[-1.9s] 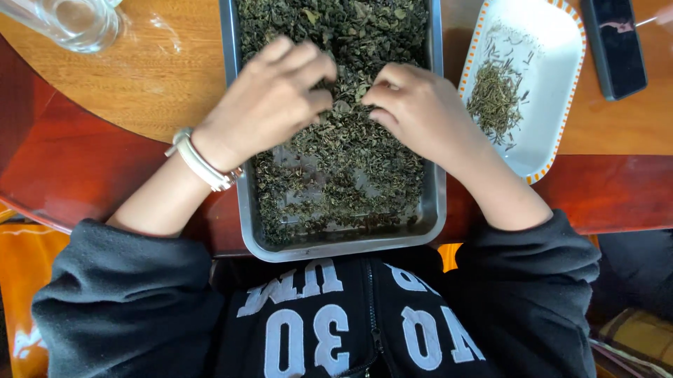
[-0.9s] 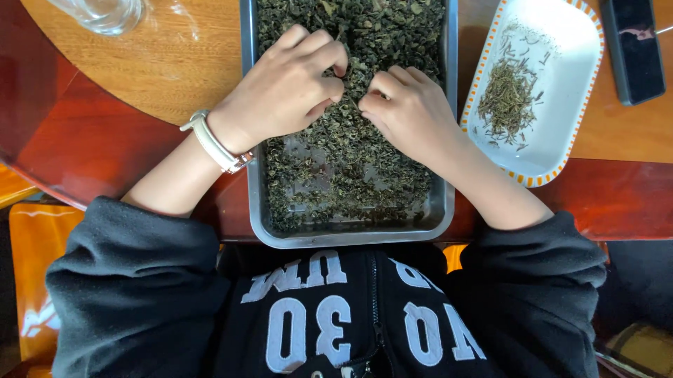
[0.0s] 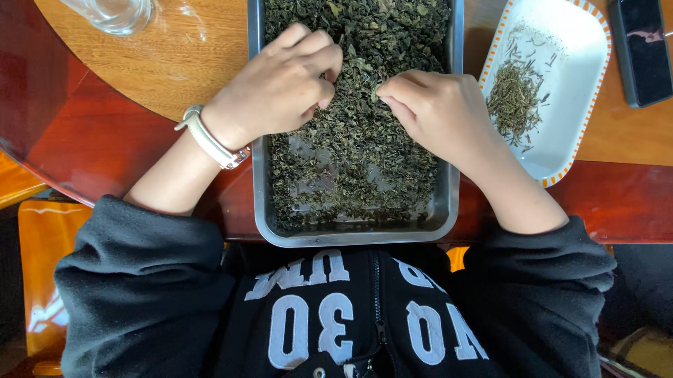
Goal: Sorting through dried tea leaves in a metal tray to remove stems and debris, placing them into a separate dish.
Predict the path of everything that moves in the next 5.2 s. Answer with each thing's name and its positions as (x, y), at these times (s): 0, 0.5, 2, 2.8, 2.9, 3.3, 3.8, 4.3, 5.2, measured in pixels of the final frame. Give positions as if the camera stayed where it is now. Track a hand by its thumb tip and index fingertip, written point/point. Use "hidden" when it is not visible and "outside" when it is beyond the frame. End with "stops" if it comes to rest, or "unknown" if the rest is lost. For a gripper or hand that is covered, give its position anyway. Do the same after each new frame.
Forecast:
small tea stem: (375, 93) (374, 99) (368, 106) hidden hidden hidden (339, 128) (375, 109) (438, 75)
left hand: (325, 103)/(316, 111) (325, 104)/(316, 104) (366, 113)/(367, 108) (328, 111)/(331, 103) (314, 112)/(320, 106) (297, 114)/(308, 108) (311, 122)/(321, 119) (363, 146)/(361, 141) (355, 101)/(352, 94)
right hand: (387, 89)/(387, 99) (380, 95)/(385, 100) (382, 102)/(383, 104) (373, 121)/(368, 105) (366, 125)/(367, 114) (372, 127)/(370, 119) (386, 132)/(390, 137) (387, 126)/(387, 126) (457, 81)/(459, 98)

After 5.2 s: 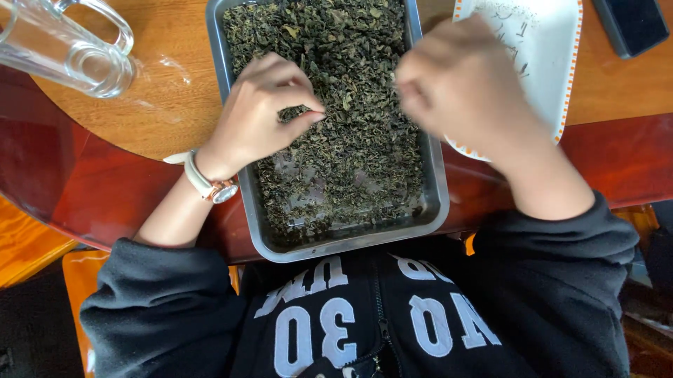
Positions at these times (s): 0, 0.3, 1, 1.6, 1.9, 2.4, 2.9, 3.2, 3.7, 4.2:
dried tea leaves: (334, 121) (334, 121) (325, 119) (326, 119) (326, 105) (328, 117) stops
left hand: (323, 118)/(319, 113) (292, 126)/(291, 114) (307, 139)/(307, 72) (320, 114)/(325, 95) (323, 192)/(336, 163) (317, 112)/(324, 97) (257, 88)/(293, 23) (249, 83)/(299, 21) (298, 188)/(299, 180) (309, 175)/(306, 179)
right hand: (416, 81)/(419, 98) (482, 73)/(454, 70) (348, 153)/(329, 82) (363, 118)/(349, 83) (366, 180)/(353, 140) (344, 117)/(346, 38) (373, 105)/(373, 10) (354, 106)/(354, 30) (383, 178)/(340, 118) (367, 213)/(333, 169)

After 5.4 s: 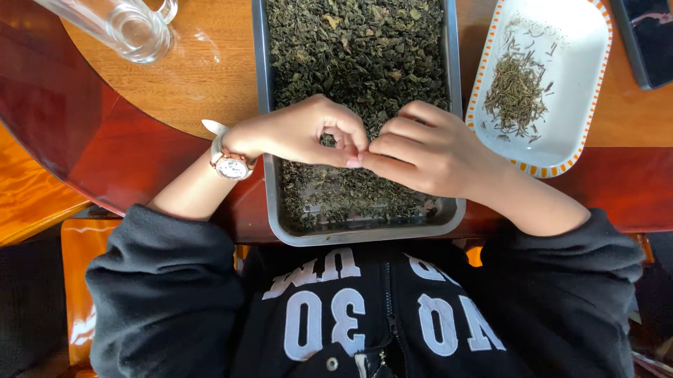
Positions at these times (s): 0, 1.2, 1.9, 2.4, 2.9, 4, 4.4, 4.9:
dried tea leaves: (360, 105) (360, 105) (360, 105) (360, 105) (355, 122) (359, 107) (372, 127) (363, 125)
small tea stem: (359, 158) (353, 156) (532, 75) hidden hidden hidden hidden hidden
left hand: (358, 165)/(364, 164) (343, 161)/(348, 163) (342, 149)/(336, 151) (321, 167)/(323, 158) (302, 148)/(313, 88) (363, 185)/(379, 162) (363, 155)/(353, 151) (351, 125)/(343, 132)
right hand: (364, 156)/(374, 165) (363, 153)/(376, 157) (540, 70)/(538, 84) (563, 63)/(549, 79) (466, 117)/(449, 100) (396, 156)/(401, 159) (409, 139)/(410, 147) (384, 156)/(387, 160)

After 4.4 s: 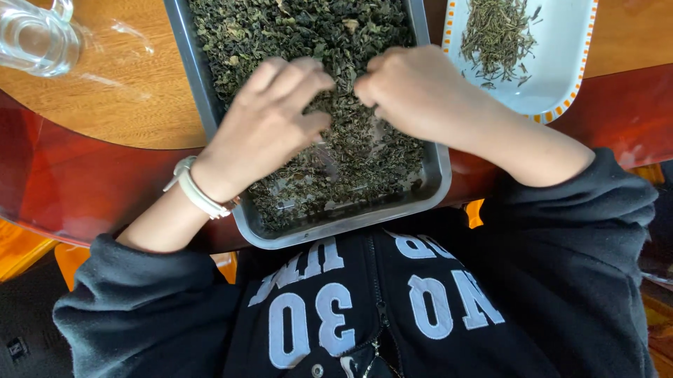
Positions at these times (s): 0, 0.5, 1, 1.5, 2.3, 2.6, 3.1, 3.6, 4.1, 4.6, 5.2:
dried tea leaves: (336, 94) (323, 94) (331, 92) (333, 87) (322, 75) (320, 76) (306, 86) (303, 87) stops
left hand: (331, 131)/(318, 129) (309, 99)/(301, 109) (314, 111)/(309, 110) (314, 130)/(306, 135) (321, 143)/(324, 139) (297, 120)/(302, 119) (279, 128)/(288, 113) (268, 105)/(277, 107) (269, 107)/(274, 102) (276, 117)/(275, 120) (253, 179)/(258, 163)
right hand: (383, 100)/(385, 110) (359, 125)/(363, 128) (371, 117)/(376, 126) (390, 98)/(391, 111) (372, 136)/(368, 126) (337, 155)/(332, 150) (343, 134)/(344, 129) (351, 154)/(368, 146) (331, 147)/(314, 137) (335, 118)/(354, 125) (341, 142)/(347, 134)

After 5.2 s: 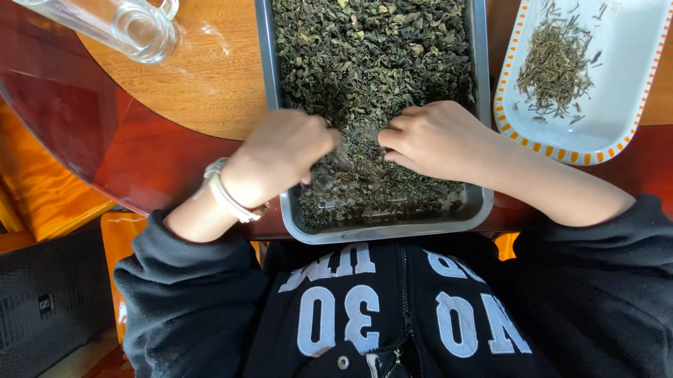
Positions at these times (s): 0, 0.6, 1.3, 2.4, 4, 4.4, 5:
dried tea leaves: (373, 103) (373, 103) (378, 103) (387, 95) stops
small tea stem: hidden hidden hidden (385, 154) (399, 151) (540, 30) hidden
left hand: (304, 177)/(311, 164) (323, 126)/(341, 127) (352, 167)/(358, 160) (351, 185)/(355, 185) (392, 158)/(390, 151) (382, 145)/(382, 140) (378, 147)/(375, 148)
right hand: (390, 155)/(396, 148) (372, 189)/(356, 183) (399, 135)/(400, 133) (400, 153)/(405, 148) (419, 123)/(428, 137) (548, 36)/(542, 22) (480, 98)/(480, 69)

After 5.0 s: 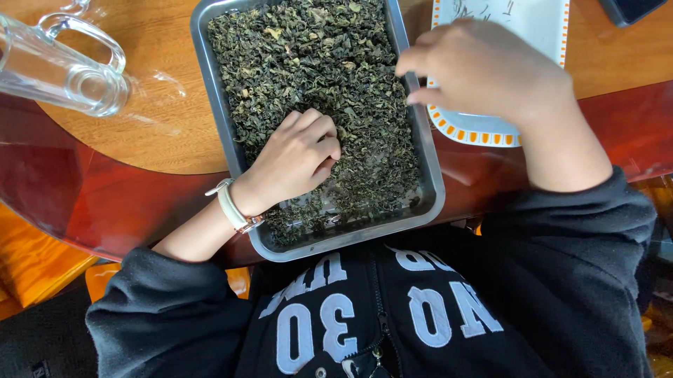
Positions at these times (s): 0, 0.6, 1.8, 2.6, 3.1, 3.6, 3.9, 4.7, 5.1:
left hand: (332, 160)/(330, 161) (335, 181)/(334, 176) (339, 178)/(335, 172) (339, 165)/(340, 166) (342, 171)/(341, 171) (341, 180)/(340, 181) (336, 178)/(346, 178) (318, 155)/(336, 142) (291, 120)/(298, 113)
right hand: (412, 102)/(406, 77) (344, 167)/(351, 167) (345, 168)/(360, 164) (344, 154)/(363, 154) (342, 158)/(363, 161) (346, 171)/(361, 170) (351, 165)/(368, 168) (432, 72)/(418, 41) (359, 159)/(326, 107)

